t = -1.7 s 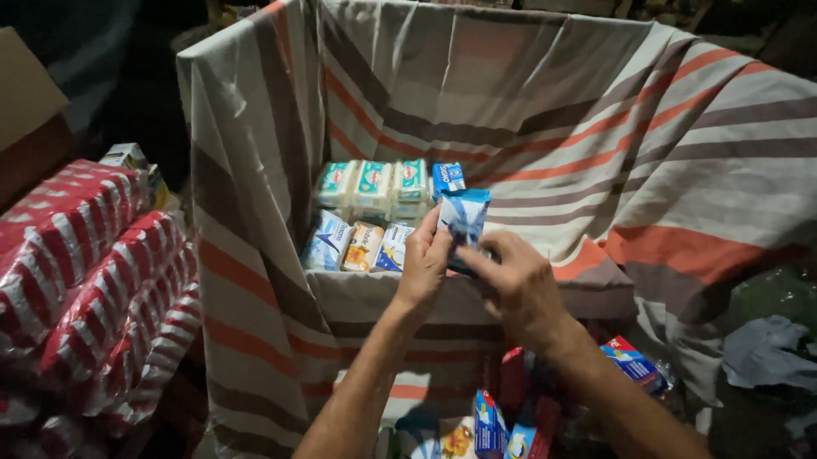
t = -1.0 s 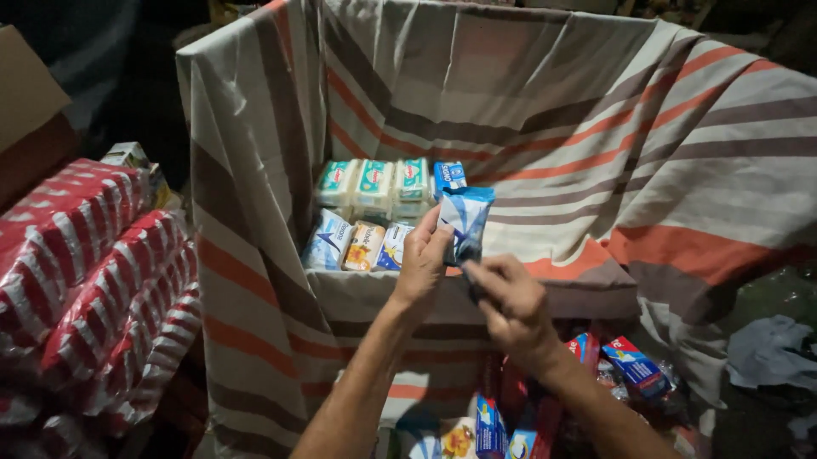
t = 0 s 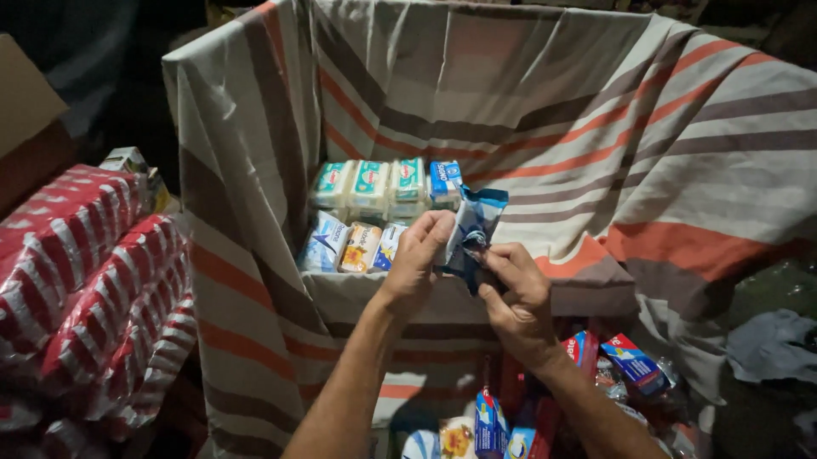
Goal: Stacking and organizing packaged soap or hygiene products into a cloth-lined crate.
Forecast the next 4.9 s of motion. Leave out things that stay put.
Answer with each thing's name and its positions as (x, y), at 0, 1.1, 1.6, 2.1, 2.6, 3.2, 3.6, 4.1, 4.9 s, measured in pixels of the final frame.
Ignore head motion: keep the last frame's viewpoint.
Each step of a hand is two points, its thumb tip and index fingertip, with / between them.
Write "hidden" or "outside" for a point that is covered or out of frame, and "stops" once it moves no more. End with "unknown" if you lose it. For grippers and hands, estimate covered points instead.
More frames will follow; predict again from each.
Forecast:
blue and white Rexona soap pack: (471, 229) (463, 239) (467, 240) (462, 230) (463, 236) (461, 238) (497, 271) stops
small dark blue cloth: (474, 259) (476, 227) (474, 211) (489, 262) (510, 265) (526, 258) (515, 264) (515, 255) (530, 265)
left hand: (453, 218)/(461, 218) (467, 223)/(471, 218) (473, 223)/(474, 204) (457, 225)/(457, 214) (483, 247)/(464, 229) (463, 225)/(468, 224) (488, 251)/(505, 272) (491, 254)/(515, 265) (494, 250)/(511, 280)
right hand: (482, 276)/(472, 254) (490, 257)/(473, 235) (492, 225)/(479, 211) (500, 288)/(489, 271) (494, 269)/(490, 263) (528, 257)/(518, 258) (527, 276)/(515, 267) (530, 272)/(517, 249) (533, 277)/(520, 254)

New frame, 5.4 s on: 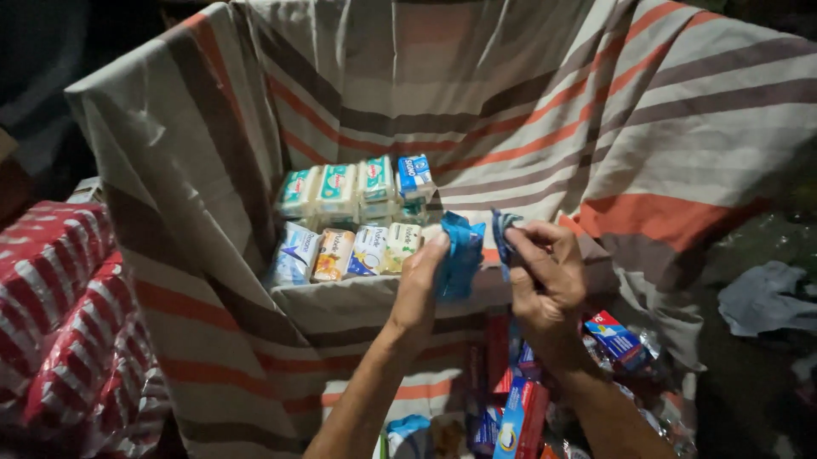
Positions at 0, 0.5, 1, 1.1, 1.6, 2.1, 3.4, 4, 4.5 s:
blue and white Rexona soap pack: (458, 256) (431, 249) (432, 257) (439, 260) (437, 264) (396, 245) (332, 241) (330, 251) (330, 251)
green and white Rexona soap pack: (382, 445) (382, 445) (382, 445) (382, 445) (382, 445) (382, 445) (382, 445) (382, 445) (358, 457)
small dark blue cloth: (504, 237) (461, 253) (470, 255) (481, 247) (448, 298) (469, 303) (502, 311) (499, 314) (493, 317)
left hand: (447, 236)/(477, 242) (412, 228)/(438, 223) (412, 226)/(445, 227) (425, 228)/(446, 206) (424, 231)/(418, 209) (374, 212)/(377, 194) (352, 260)/(320, 245) (379, 425)/(347, 402) outside/(341, 437)
right hand: (514, 258)/(507, 231) (478, 289)/(461, 266) (484, 279)/(469, 261) (498, 265)/(482, 244) (471, 318)/(449, 311) (494, 314)/(473, 293) (522, 312)/(507, 297) (515, 314)/(502, 300) (509, 321)/(495, 301)

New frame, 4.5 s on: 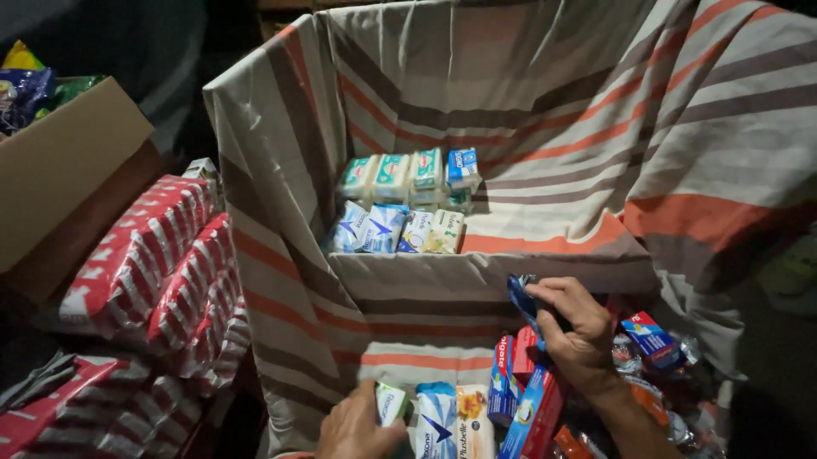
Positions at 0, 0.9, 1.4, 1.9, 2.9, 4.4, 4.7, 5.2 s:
green and white Rexona soap pack: (391, 411) (459, 208) (452, 213) (456, 216) (468, 214) (461, 210) stops
small dark blue cloth: (525, 302) (530, 299) (465, 183) (475, 186) (487, 189) (457, 221) (511, 180) (476, 211)
left hand: (403, 420)/(379, 393) (468, 197)/(472, 195) (448, 182)/(475, 187) (455, 187)/(474, 204) (470, 205)/(488, 207) (455, 190)/(470, 182) (464, 207)/(467, 189) (469, 207)/(469, 184)
right hand: (540, 308)/(528, 288) (547, 302)/(538, 284) (476, 196)/(459, 181) (478, 187)/(472, 182) (509, 201)/(482, 190) (470, 230)/(454, 224) (519, 188)/(506, 165) (486, 210)/(474, 209)

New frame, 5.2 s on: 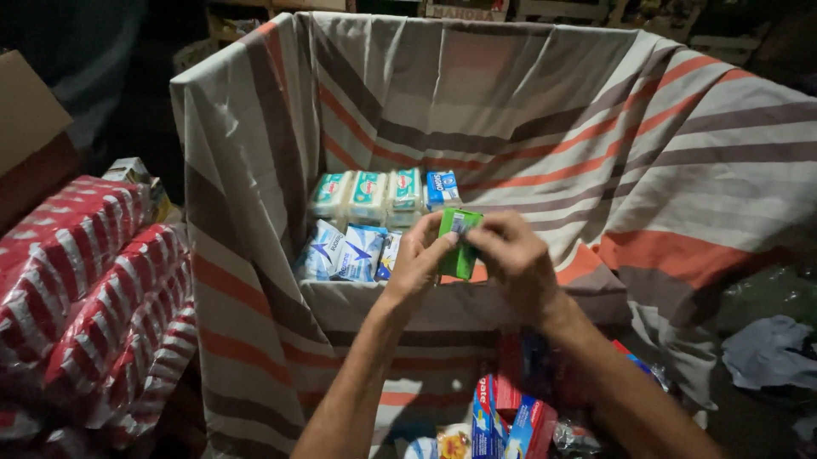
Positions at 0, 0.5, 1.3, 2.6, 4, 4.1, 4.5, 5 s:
green and white Rexona soap pack: (458, 242) (464, 250) (465, 251) (451, 232) (444, 234) (447, 237) (449, 242) (450, 243)
small dark blue cloth: (468, 240) (473, 218) (472, 220) (475, 250) (473, 204) (465, 215) (458, 216) (471, 225)
left hand: (459, 235)/(457, 210) (464, 249)/(459, 213) (467, 251)/(464, 215) (450, 228)/(437, 204) (435, 222)/(445, 199) (440, 219)/(449, 196) (442, 222)/(449, 198) (447, 223)/(457, 201)
right hand: (479, 239)/(468, 238) (494, 229)/(470, 218) (492, 232)/(465, 213) (462, 252)/(462, 260) (487, 214)/(474, 192) (476, 230)/(462, 208) (473, 223)/(462, 209) (464, 252)/(450, 237)

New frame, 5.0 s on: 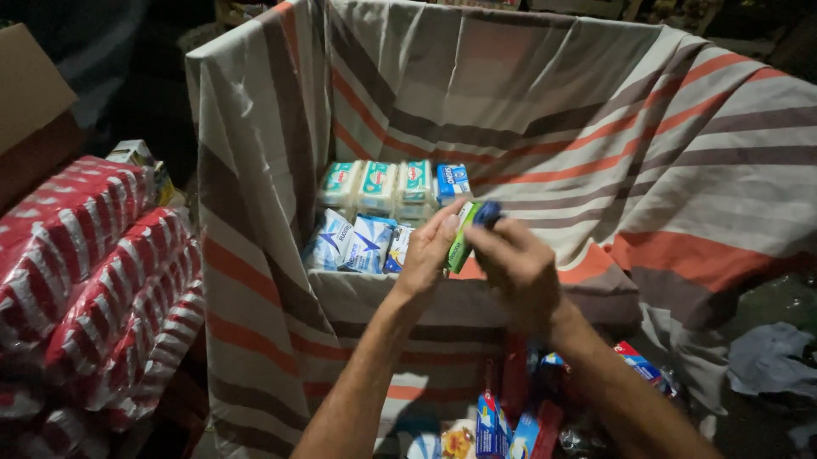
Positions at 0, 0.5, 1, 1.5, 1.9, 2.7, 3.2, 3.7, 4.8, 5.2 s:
green and white Rexona soap pack: (462, 237) (464, 230) (469, 242) (462, 241) (455, 226) (460, 220) (459, 226) (464, 235) (460, 244) (453, 233)
small dark blue cloth: (486, 219) (452, 259) (485, 209) (509, 215) (460, 262) (479, 263) (493, 258) (468, 255) (496, 225) (450, 260)
left hand: (461, 216)/(471, 194) (457, 212)/(469, 197) (461, 216)/(475, 203) (453, 215)/(464, 202) (441, 211)/(449, 206) (447, 211)/(449, 202) (455, 214)/(447, 201) (453, 215)/(457, 211) (450, 208)/(473, 207) (442, 199)/(467, 196)
right hand: (478, 247)/(464, 230) (456, 272)/(446, 270) (507, 227)/(482, 205) (520, 222)/(506, 198) (466, 272)/(459, 270) (482, 263)/(485, 260) (504, 256)/(501, 252) (465, 265)/(461, 261) (494, 218)/(484, 210) (453, 265)/(437, 248)

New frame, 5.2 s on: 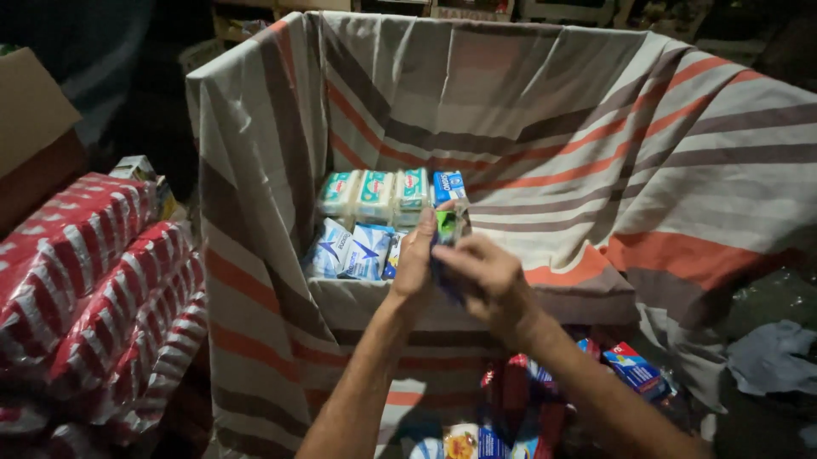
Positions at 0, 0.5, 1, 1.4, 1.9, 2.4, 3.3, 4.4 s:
green and white Rexona soap pack: (448, 238) (451, 246) (437, 244) (432, 243) (438, 249) (459, 259) (473, 251) (410, 234)
small dark blue cloth: (446, 265) (463, 213) (450, 269) (434, 282) (475, 245) (485, 257) (520, 240) (525, 270)
left hand: (437, 206)/(461, 202) (442, 210)/(464, 210) (420, 209)/(446, 203) (407, 214)/(440, 211) (403, 212)/(441, 208) (451, 229)/(467, 212) (477, 251)/(448, 212) (427, 245)/(400, 236)
right hand: (449, 269)/(432, 254) (478, 211)/(460, 194) (448, 269)/(440, 249) (442, 287)/(429, 282) (481, 245)/(475, 232) (488, 244)/(469, 237) (517, 249)/(512, 244) (527, 272)/(517, 276)

